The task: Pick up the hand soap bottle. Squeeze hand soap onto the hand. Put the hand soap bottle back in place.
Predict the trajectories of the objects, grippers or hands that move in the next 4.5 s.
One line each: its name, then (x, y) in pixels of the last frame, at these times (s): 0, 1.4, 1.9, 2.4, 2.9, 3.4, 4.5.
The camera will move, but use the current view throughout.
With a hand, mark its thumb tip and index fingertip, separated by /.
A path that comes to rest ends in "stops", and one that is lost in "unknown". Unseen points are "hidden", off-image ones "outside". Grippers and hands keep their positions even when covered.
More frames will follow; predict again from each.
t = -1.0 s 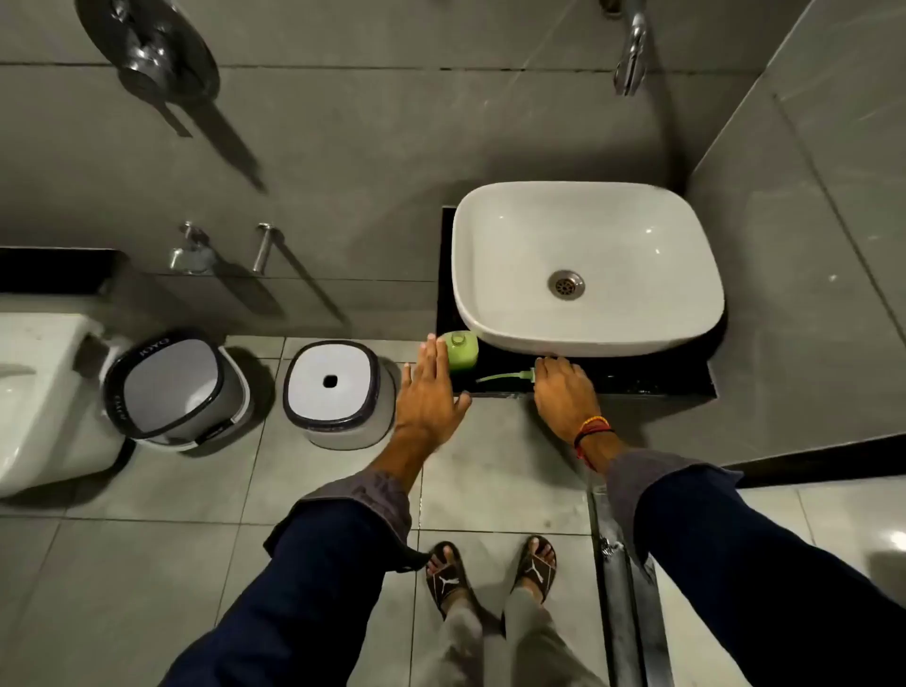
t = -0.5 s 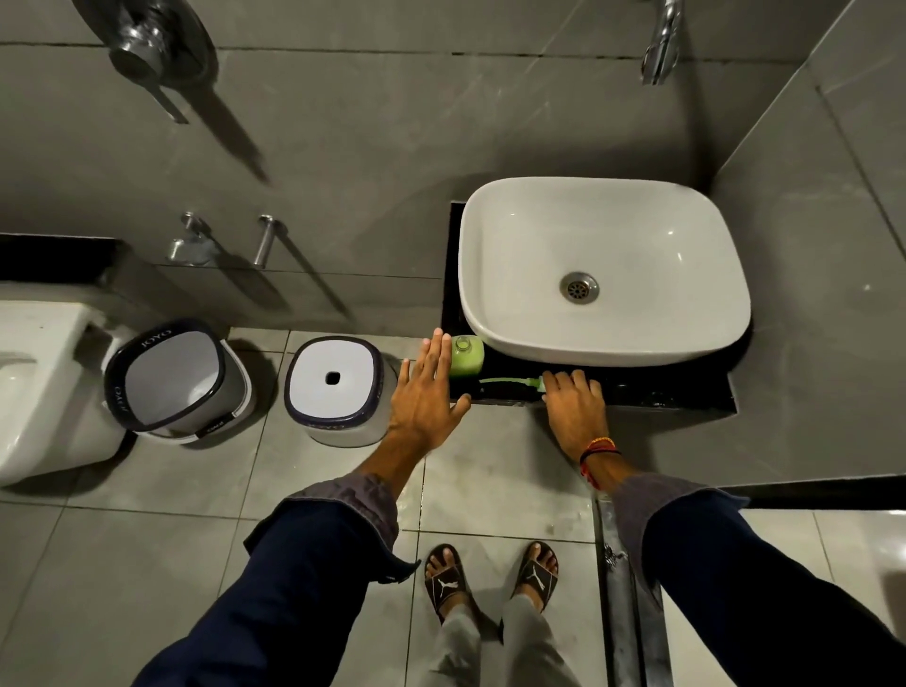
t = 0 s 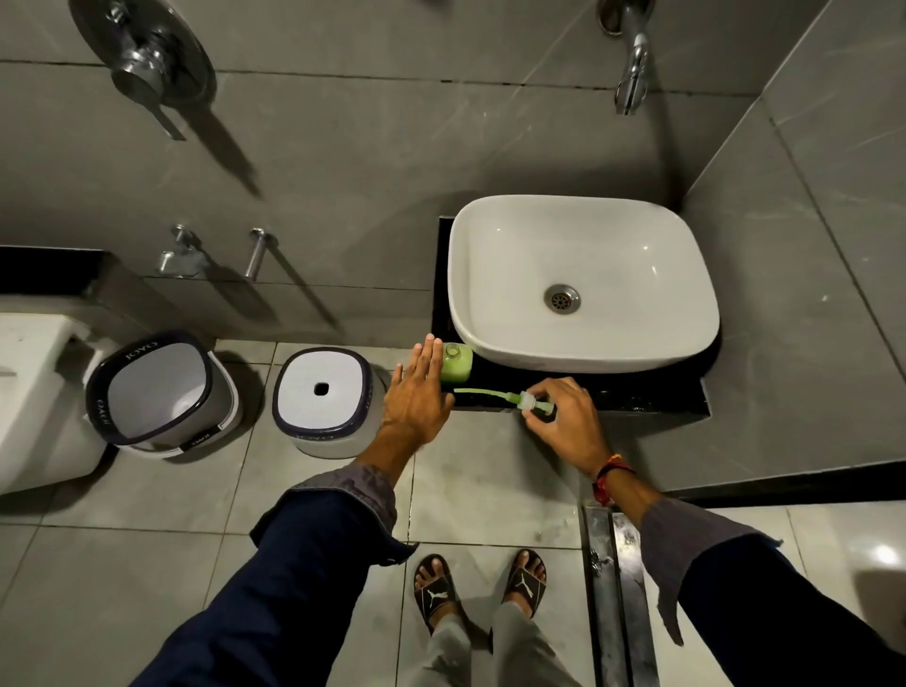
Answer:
green soap pump with dip tube: (521, 401) (463, 348) (452, 349) (459, 352) stops
right hand: (529, 413)/(533, 400) (462, 350)/(466, 338) (439, 350)/(464, 339) (465, 399)/(474, 378) (443, 360)/(465, 355) (451, 366)/(467, 348) (450, 361)/(470, 349)

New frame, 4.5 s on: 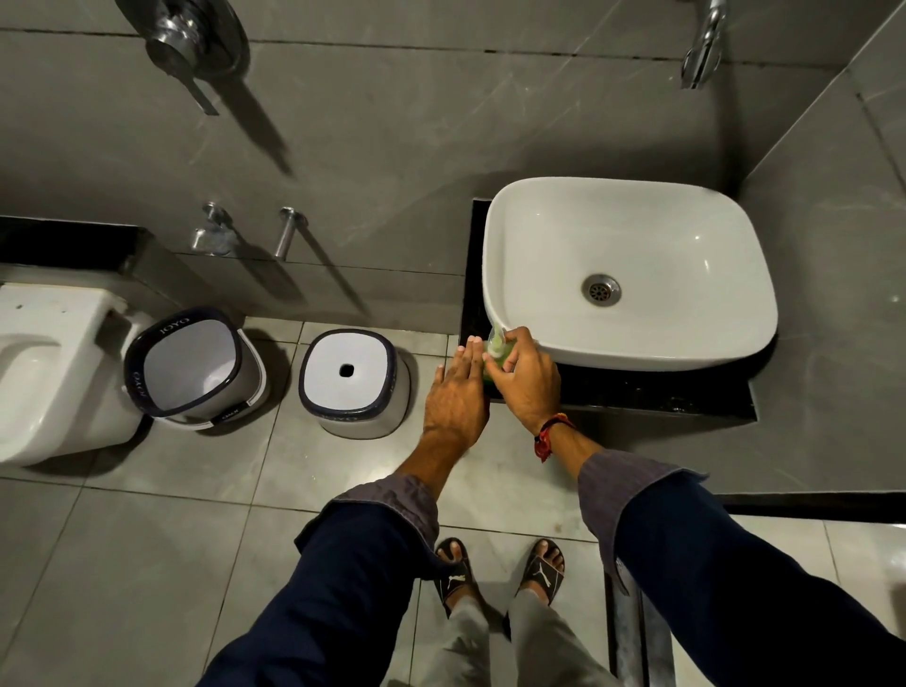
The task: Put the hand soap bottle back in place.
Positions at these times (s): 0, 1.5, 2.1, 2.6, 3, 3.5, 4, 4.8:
left hand: (481, 386)/(474, 337) (479, 402)/(471, 344) (480, 403)/(471, 346) (479, 408)/(470, 350) (479, 406)/(472, 350) (478, 408)/(473, 352) (473, 382)/(477, 330) (481, 377)/(482, 334)
right hand: (484, 354)/(504, 341) (491, 359)/(506, 353) (491, 365)/(503, 347) (492, 365)/(499, 342) (487, 365)/(500, 348) (487, 362)/(497, 353) (504, 362)/(513, 335) (497, 359)/(516, 367)

